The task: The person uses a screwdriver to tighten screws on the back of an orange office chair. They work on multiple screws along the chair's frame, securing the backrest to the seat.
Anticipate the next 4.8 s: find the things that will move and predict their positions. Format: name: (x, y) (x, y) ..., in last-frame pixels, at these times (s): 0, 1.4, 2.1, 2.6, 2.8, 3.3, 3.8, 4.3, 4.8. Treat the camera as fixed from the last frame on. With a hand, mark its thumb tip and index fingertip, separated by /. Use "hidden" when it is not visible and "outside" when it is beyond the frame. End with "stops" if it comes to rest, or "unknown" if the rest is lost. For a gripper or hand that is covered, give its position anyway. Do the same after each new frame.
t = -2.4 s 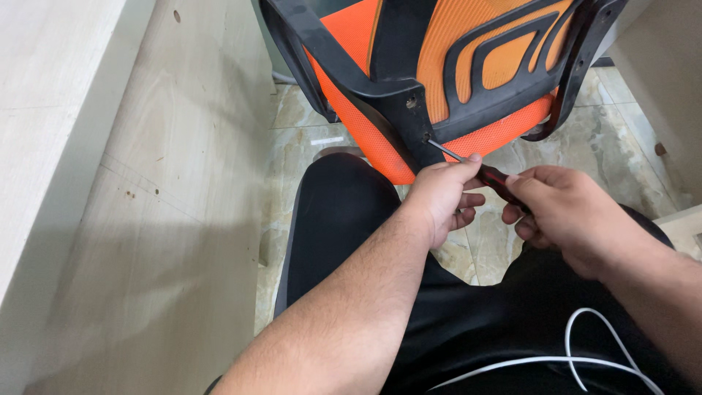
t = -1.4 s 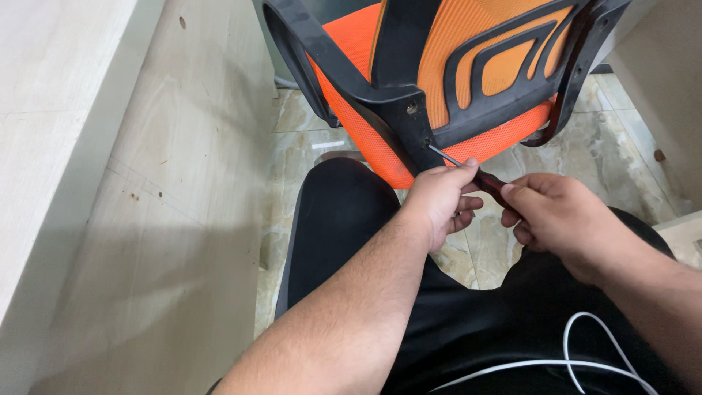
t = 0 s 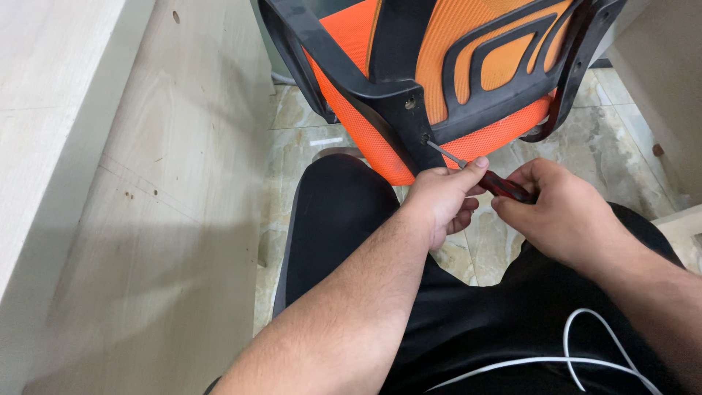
red and black screwdriver: (491, 181) (523, 170) (581, 152) (572, 156) (567, 155) (557, 150) (558, 153) (544, 165) (540, 173)
orange office chair: (471, 77) (468, 80) (444, 67) (434, 62) (434, 61) (431, 59) (436, 56) (426, 59) (426, 59)
left hand: (482, 161)/(481, 181) (440, 138)/(407, 139) (521, 166)/(498, 147) (516, 163)/(489, 138) (519, 155)/(487, 135) (520, 152)/(487, 133) (528, 146)/(506, 140) (541, 151)/(547, 173) (540, 156)/(540, 176)
right hand: (501, 207)/(518, 194) (546, 185)/(537, 195) (606, 170)/(591, 183) (595, 175)/(588, 186) (590, 174)/(585, 185) (574, 165)/(567, 177) (568, 166)/(568, 183) (550, 187)/(558, 193) (550, 186)/(549, 196)

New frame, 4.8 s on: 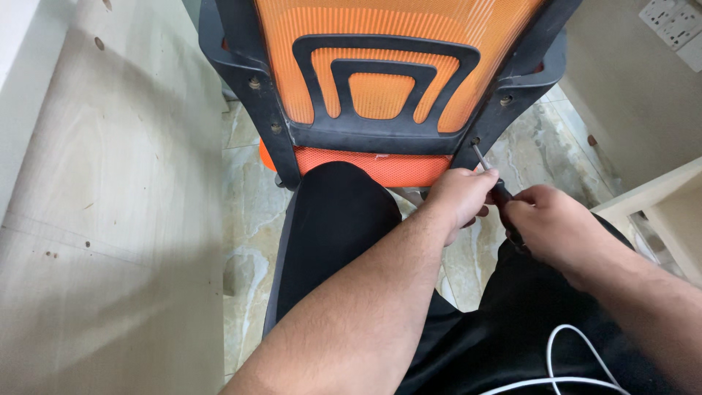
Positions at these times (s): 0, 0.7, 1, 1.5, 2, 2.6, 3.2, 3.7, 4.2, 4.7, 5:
small metal screw: (475, 142) (466, 141) (465, 139) (471, 141) (464, 141) (460, 140) (461, 140) (462, 141) (463, 141) (465, 140) (467, 136)
left hand: (496, 174)/(499, 192) (500, 178)/(503, 199) (500, 172)/(498, 194) (501, 176)/(495, 196) (499, 175)/(492, 196) (497, 175)/(496, 189) (507, 172)/(486, 191) (507, 177)/(486, 198) (502, 181)/(483, 193) (464, 160)/(437, 179) (454, 143)/(450, 160)
right hand: (508, 206)/(509, 214) (512, 198)/(493, 207) (506, 202)/(507, 205) (492, 210)/(499, 211) (499, 209)/(496, 206) (503, 191)/(485, 202) (502, 200)/(489, 210) (506, 201)/(492, 212) (500, 203)/(487, 215) (499, 200)/(471, 208) (492, 187)/(471, 195)

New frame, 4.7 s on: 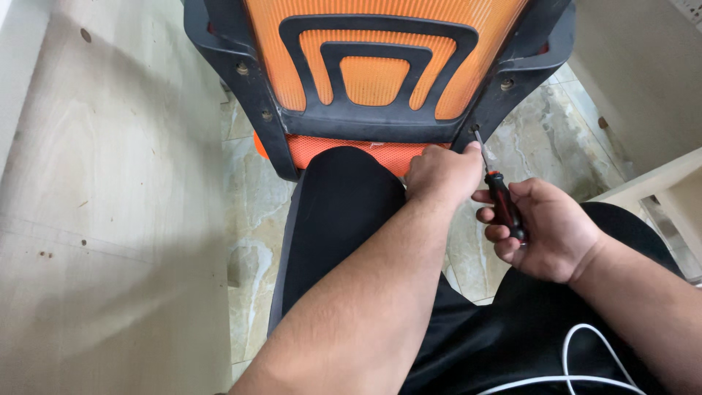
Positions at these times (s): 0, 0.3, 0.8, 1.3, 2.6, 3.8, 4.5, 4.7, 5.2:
left hand: (473, 149)/(444, 169) (462, 131)/(457, 149) (475, 135)/(451, 147) (487, 139)/(441, 144) (488, 159)/(491, 164) (492, 162)/(495, 169) (491, 166)/(498, 167) (485, 160)/(485, 171) (468, 131)/(479, 116)
right hand: (510, 191)/(480, 199) (503, 177)/(480, 185) (508, 183)/(493, 185) (507, 205)/(516, 187) (505, 198)/(476, 209) (497, 201)/(492, 206) (508, 205)/(488, 213) (505, 208)/(487, 214) (505, 210)/(487, 215)

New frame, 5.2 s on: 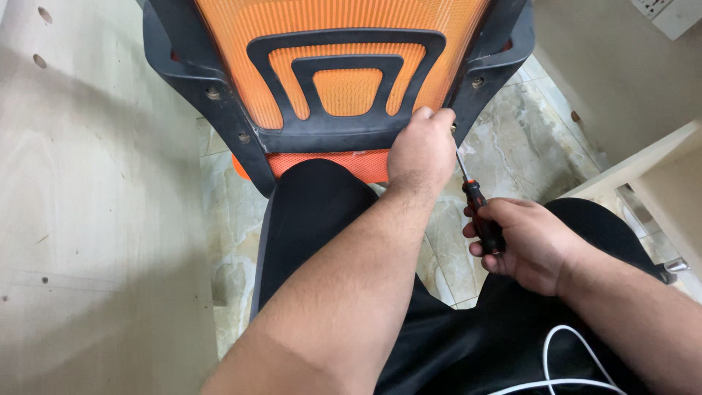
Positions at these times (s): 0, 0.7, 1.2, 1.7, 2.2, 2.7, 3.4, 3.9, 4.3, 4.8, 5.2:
red and black screwdriver: (473, 194) (481, 196) (488, 192) (504, 149) (504, 148) (507, 142) (501, 153) (496, 163) (494, 168) (491, 160) (495, 152)
small metal screw: (453, 127) hidden hidden (483, 165) (481, 166) (482, 166) (477, 180) (453, 173) (450, 176) stops
left hand: (442, 133)/(452, 118) (446, 142)/(447, 131) (447, 145)/(448, 135) (479, 165)/(481, 158) (478, 164)/(478, 157) (478, 162)/(476, 162) (474, 173)/(474, 175) (451, 169)/(456, 169) (449, 168)/(452, 164) (442, 168)/(448, 161) (441, 165)/(450, 162)
right hand: (482, 210)/(466, 216) (487, 212)/(476, 214) (493, 208)/(482, 210) (490, 159)/(488, 169) (491, 168)/(490, 172) (484, 172)/(484, 166) (480, 180)/(481, 175) (502, 177)/(480, 178) (498, 180)/(483, 182) (499, 171)/(482, 174) (504, 164)/(485, 168)

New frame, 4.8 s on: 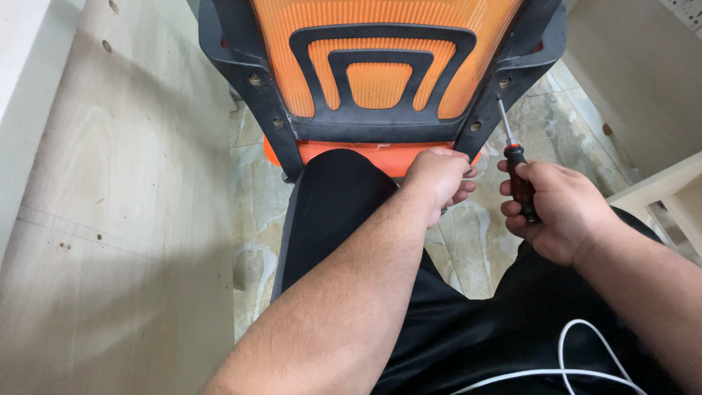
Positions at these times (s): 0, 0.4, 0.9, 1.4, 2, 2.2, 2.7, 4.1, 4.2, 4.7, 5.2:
red and black screwdriver: (514, 158) (519, 151) (527, 143) (524, 143) (523, 140) (524, 139) (535, 135) (429, 205) (433, 204) (450, 194) (447, 202)
orange office chair: (378, 86) (378, 86) (378, 86) (378, 86) (378, 86) (374, 89) (392, 92) (405, 96) stops
small metal screw: (469, 173) (468, 172) hidden hidden hidden hidden (433, 171) hidden hidden hidden hidden
left hand: (464, 166)/(469, 159) (463, 162)/(472, 161) (446, 159)/(455, 165) (454, 170)/(459, 145) (451, 167)/(463, 153) (455, 166)/(455, 144) (428, 158)/(439, 148) (354, 185)/(354, 170) (360, 187)/(359, 169) (409, 169)/(422, 184) (420, 174)/(423, 185)
right hand: (522, 169)/(505, 171) (528, 163)/(509, 166) (536, 155)/(515, 159) (536, 155)/(511, 160) (534, 151)/(509, 151) (534, 152)/(516, 152) (541, 144)/(527, 148) (444, 204)/(435, 218) (445, 203)/(435, 216) (460, 217)/(464, 193) (454, 211)/(449, 206)

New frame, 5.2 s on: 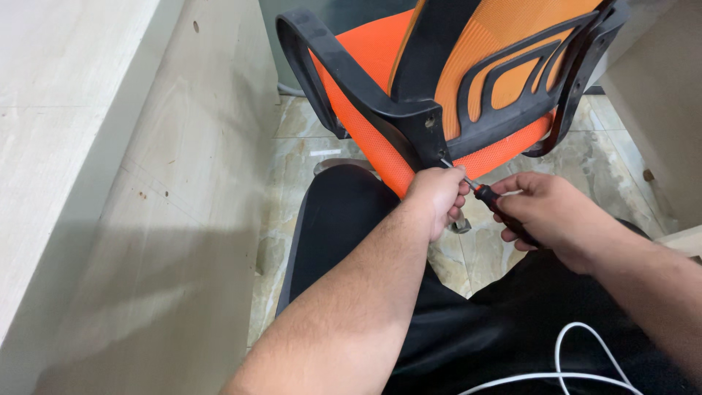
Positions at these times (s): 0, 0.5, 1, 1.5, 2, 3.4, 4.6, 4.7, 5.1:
red and black screwdriver: (488, 197) (481, 201) (481, 201) (482, 200) (484, 201) (471, 206) stops
left hand: (462, 171)/(464, 182) (461, 177)/(465, 190) (460, 177)/(465, 188) (464, 175)/(466, 189) (465, 175)/(470, 187) (457, 176)/(459, 187) (462, 179)/(462, 197) (464, 178)/(464, 193) (462, 181)/(461, 199)
right hand: (498, 203)/(491, 200) (491, 208)/(485, 209) (491, 205)/(487, 214) (495, 211)/(485, 220) (497, 205)/(485, 207) (492, 219)/(473, 230) (484, 221)/(480, 217) (485, 218)/(474, 221) (475, 225)/(477, 226)

